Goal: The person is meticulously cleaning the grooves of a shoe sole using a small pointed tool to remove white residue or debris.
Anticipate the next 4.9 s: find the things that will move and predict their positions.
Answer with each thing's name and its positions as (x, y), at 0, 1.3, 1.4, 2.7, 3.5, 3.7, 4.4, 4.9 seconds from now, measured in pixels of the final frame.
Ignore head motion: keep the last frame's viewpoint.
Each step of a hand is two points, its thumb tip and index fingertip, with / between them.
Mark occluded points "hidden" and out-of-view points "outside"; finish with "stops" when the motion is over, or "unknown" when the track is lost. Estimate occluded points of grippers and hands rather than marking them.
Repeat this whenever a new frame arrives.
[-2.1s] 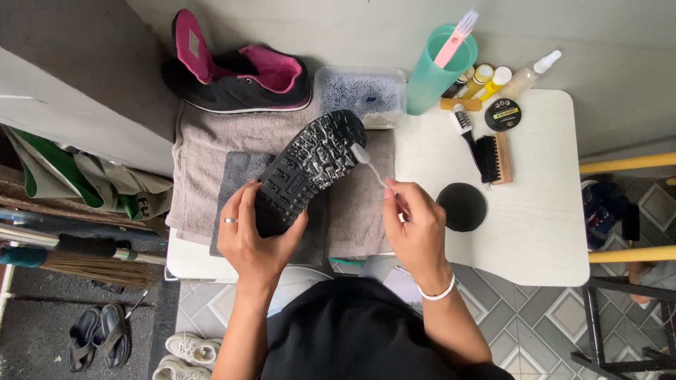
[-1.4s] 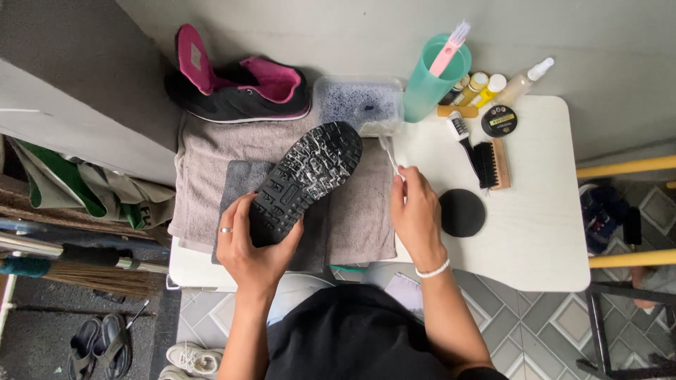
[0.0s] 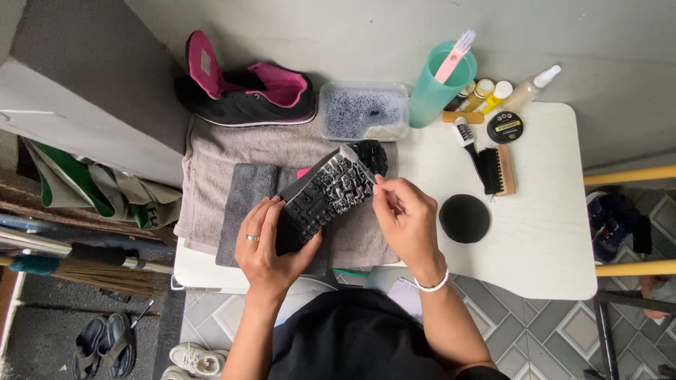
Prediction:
black sneaker with treaded sole: (326, 193) (326, 190) (327, 190) (318, 180) (319, 180) (319, 182) (332, 189) (334, 192)
small gray toothbrush: (367, 172) (365, 177) (358, 182) (378, 186) (354, 208) (351, 209) (358, 185) (362, 179)
left hand: (318, 224)/(283, 203) (316, 219)/(279, 200) (317, 219)/(279, 200) (305, 212)/(267, 197) (311, 211)/(268, 193) (311, 212)/(268, 195) (320, 221)/(282, 201) (322, 222)/(285, 203)
right hand: (380, 189)/(376, 193) (369, 201)/(366, 207) (369, 197)/(366, 204) (389, 205)/(385, 210) (363, 224)/(361, 232) (361, 223)/(359, 231) (367, 205)/(365, 211) (372, 190)/(370, 199)

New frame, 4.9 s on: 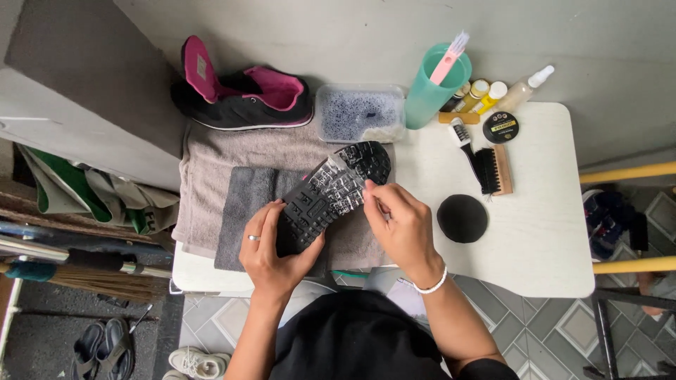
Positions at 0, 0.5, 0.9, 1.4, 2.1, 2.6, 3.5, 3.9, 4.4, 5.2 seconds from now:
black sneaker with treaded sole: (331, 194) (331, 196) (328, 195) (318, 187) (314, 193) (322, 194) (329, 194) stops
small gray toothbrush: (358, 180) (346, 195) (363, 182) (352, 213) (386, 123) (382, 136) (349, 198) (351, 205) (364, 188) (348, 202)
left hand: (319, 224)/(282, 206) (321, 225)/(284, 206) (318, 224)/(281, 205) (311, 217)/(270, 200) (307, 223)/(264, 205) (312, 225)/(275, 204) (318, 225)/(280, 205) stops
right hand: (368, 191)/(366, 200) (357, 206)/(356, 213) (373, 200)/(371, 207) (366, 226)/(363, 233) (394, 128)/(393, 132) (394, 154)/(390, 152) (361, 205)/(362, 209) (359, 217)/(358, 221) (368, 202)/(370, 209) (354, 213)/(355, 217)

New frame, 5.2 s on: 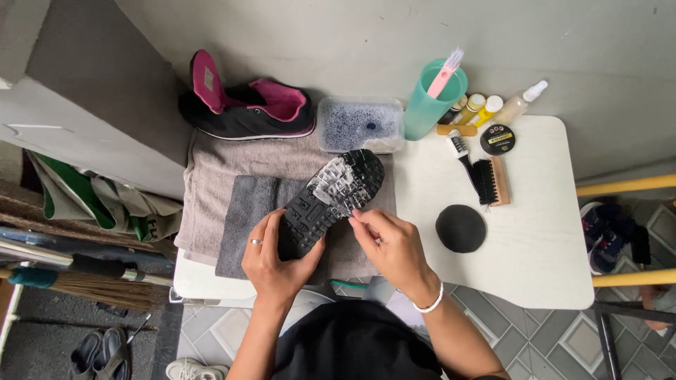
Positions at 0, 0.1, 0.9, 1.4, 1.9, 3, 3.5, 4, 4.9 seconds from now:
small gray toothbrush: (348, 209) (368, 189) (357, 211) (359, 213) (374, 204) (355, 212) (351, 213) (355, 197) (349, 206)
right hand: (353, 220)/(354, 224) (376, 203)/(378, 209) (364, 223)/(364, 228) (367, 227)/(368, 234) (382, 218)/(383, 224) (362, 225)/(362, 228) (357, 225)/(357, 227) (362, 209)/(363, 213) (354, 216)/(357, 224)

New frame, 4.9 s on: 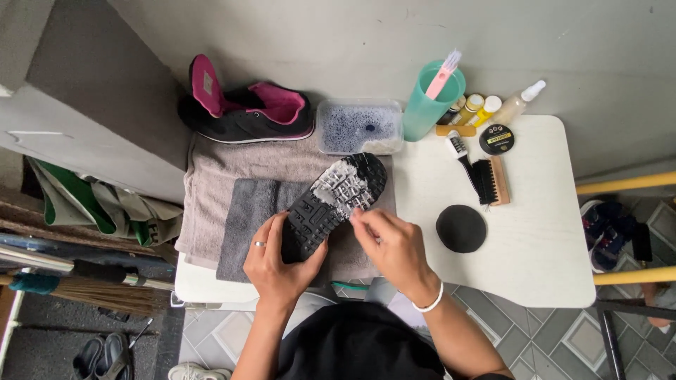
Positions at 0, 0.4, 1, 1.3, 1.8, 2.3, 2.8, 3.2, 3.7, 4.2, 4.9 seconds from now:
small gray toothbrush: (348, 208) (366, 184) (365, 193) (367, 197) (361, 215) (355, 220) (353, 217) (361, 210) (351, 214) (355, 208) (367, 194)
right hand: (354, 219)/(356, 226) (373, 195)/(375, 200) (372, 205)/(375, 214) (374, 209)/(375, 217) (365, 229)/(366, 236) (363, 231)/(363, 237) (362, 230)/(362, 235) (367, 221)/(369, 230) (358, 227)/(358, 232) (362, 220)/(361, 224) (368, 207)/(370, 212)

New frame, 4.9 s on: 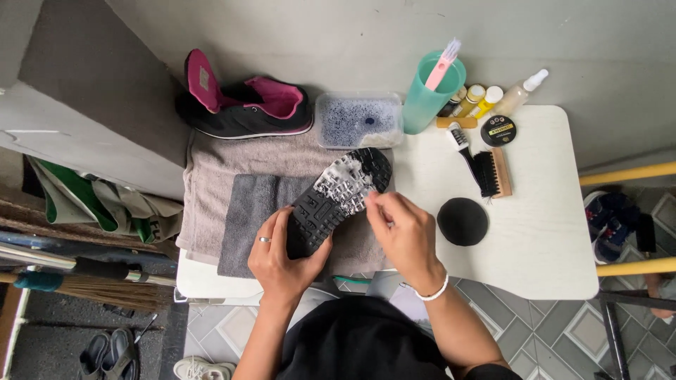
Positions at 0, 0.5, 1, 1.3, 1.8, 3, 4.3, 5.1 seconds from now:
black sneaker with treaded sole: (337, 199) (336, 200) (332, 197) (332, 198) (328, 196) (322, 191) stops
small gray toothbrush: (368, 188) (362, 188) (349, 206) (362, 202) (372, 189) (372, 201) stops
left hand: (324, 230)/(290, 211) (325, 229)/(290, 212) (323, 226)/(287, 210) (323, 226)/(286, 210) (319, 225)/(282, 206) (318, 220)/(275, 204) stops
right hand: (369, 201)/(371, 206) (365, 201)/(366, 206) (356, 220)/(356, 225) (368, 213)/(369, 218) (383, 204)/(384, 210) (380, 215)/(381, 220) stops

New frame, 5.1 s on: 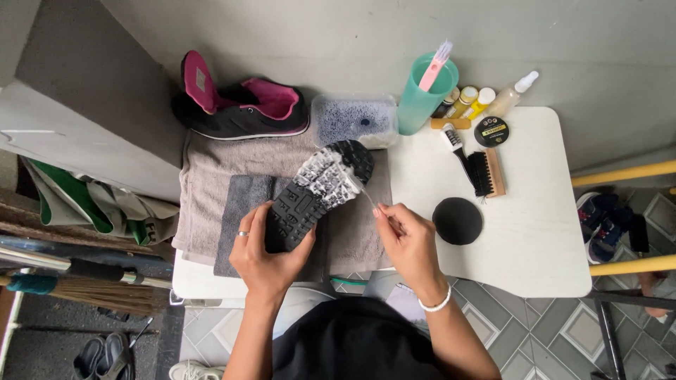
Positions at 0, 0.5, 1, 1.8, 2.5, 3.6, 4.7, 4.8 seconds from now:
black sneaker with treaded sole: (317, 194) (330, 203) (331, 206) (321, 198) (334, 204) stops
small gray toothbrush: (368, 196) (369, 185) (366, 188) (363, 219) (355, 197) (369, 178) (363, 188) (370, 186)
left hand: (310, 222)/(271, 204) (318, 232)/(286, 207) (319, 236)/(289, 209) (311, 226)/(278, 201) (322, 234)/(292, 206) (320, 232)/(287, 204) (320, 228)/(287, 204) (325, 231)/(292, 206)
right hand: (379, 217)/(378, 219) (377, 199)/(378, 204) (373, 199)/(374, 201) (370, 232)/(371, 235) (355, 213)/(355, 213) (377, 189)/(380, 193) (366, 206)/(367, 208) (374, 198)/(372, 199)

